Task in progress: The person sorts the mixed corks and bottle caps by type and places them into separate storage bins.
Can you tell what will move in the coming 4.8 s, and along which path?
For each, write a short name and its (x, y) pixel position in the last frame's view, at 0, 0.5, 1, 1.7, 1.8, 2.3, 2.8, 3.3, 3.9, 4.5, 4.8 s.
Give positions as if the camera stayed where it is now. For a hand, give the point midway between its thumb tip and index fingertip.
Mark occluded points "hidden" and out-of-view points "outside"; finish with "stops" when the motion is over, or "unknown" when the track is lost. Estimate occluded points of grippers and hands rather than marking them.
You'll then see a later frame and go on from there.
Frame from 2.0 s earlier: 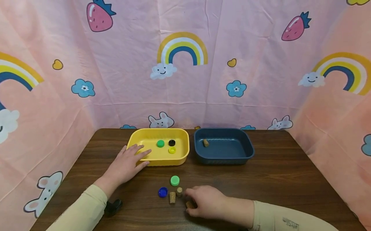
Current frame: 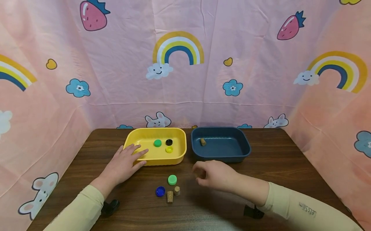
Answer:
tapered brown cork: (199, 173) (213, 143) (215, 136) (211, 137) (210, 137) (211, 141) stops
right hand: (190, 175) (204, 143) (207, 134) (205, 137) (205, 137) (205, 139) (205, 141) (205, 141) (206, 134) (199, 154) (198, 168)

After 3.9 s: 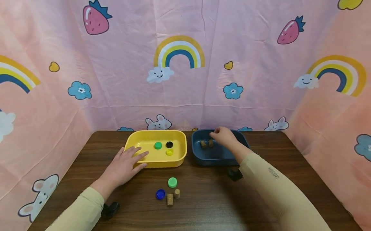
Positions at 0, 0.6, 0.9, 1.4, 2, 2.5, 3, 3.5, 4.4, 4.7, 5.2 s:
tapered brown cork: (177, 193) (177, 193) (177, 193) (177, 193) (177, 193) (177, 193) (182, 188) (189, 176) (206, 149) (212, 140) (221, 136)
right hand: (206, 136) (200, 156) (198, 171) (189, 183) (173, 191) (171, 194) (176, 190) (182, 176) (199, 150) (206, 140) (213, 135)

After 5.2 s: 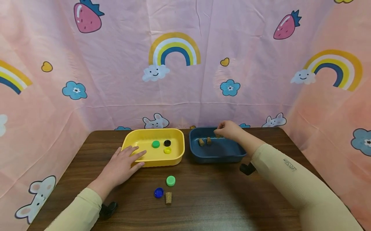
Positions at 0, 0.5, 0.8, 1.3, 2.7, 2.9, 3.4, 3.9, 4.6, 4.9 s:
right hand: (210, 133) (213, 134) (210, 136) (210, 140) (213, 138) (214, 138) (212, 132) (200, 153) (187, 168) (178, 174)

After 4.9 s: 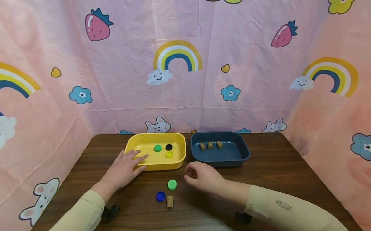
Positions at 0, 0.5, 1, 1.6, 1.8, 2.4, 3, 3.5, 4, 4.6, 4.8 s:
light green bottle cap: (172, 185) (172, 185) (172, 184) (171, 184) (171, 184) (172, 183) (172, 168) (169, 157) (161, 150) (159, 153) (158, 154)
right hand: (180, 176) (172, 182) (166, 183) (165, 186) (165, 185) (166, 184) (166, 170) (161, 159) (154, 151) (152, 154) (151, 156)

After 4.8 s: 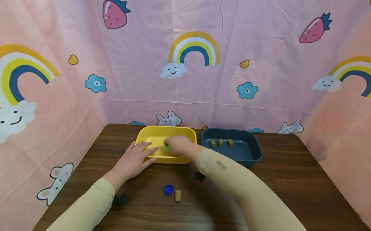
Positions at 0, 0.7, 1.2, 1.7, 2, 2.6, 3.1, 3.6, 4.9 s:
tapered brown cork: (178, 196) (178, 196) (178, 196) (178, 196) (178, 196) (178, 196) (178, 196) (177, 196) (182, 187)
right hand: (161, 150) (161, 150) (160, 147) (168, 153) (177, 165) (181, 173) (171, 191) (168, 196) (175, 189)

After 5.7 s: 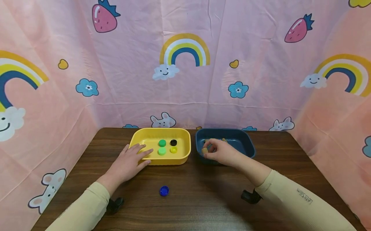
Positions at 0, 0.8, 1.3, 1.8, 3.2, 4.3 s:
tapered brown cork: (205, 151) (230, 137) (230, 140) (231, 142) stops
right hand: (198, 152) (222, 137) (224, 140) (226, 140) (226, 136) (205, 163)

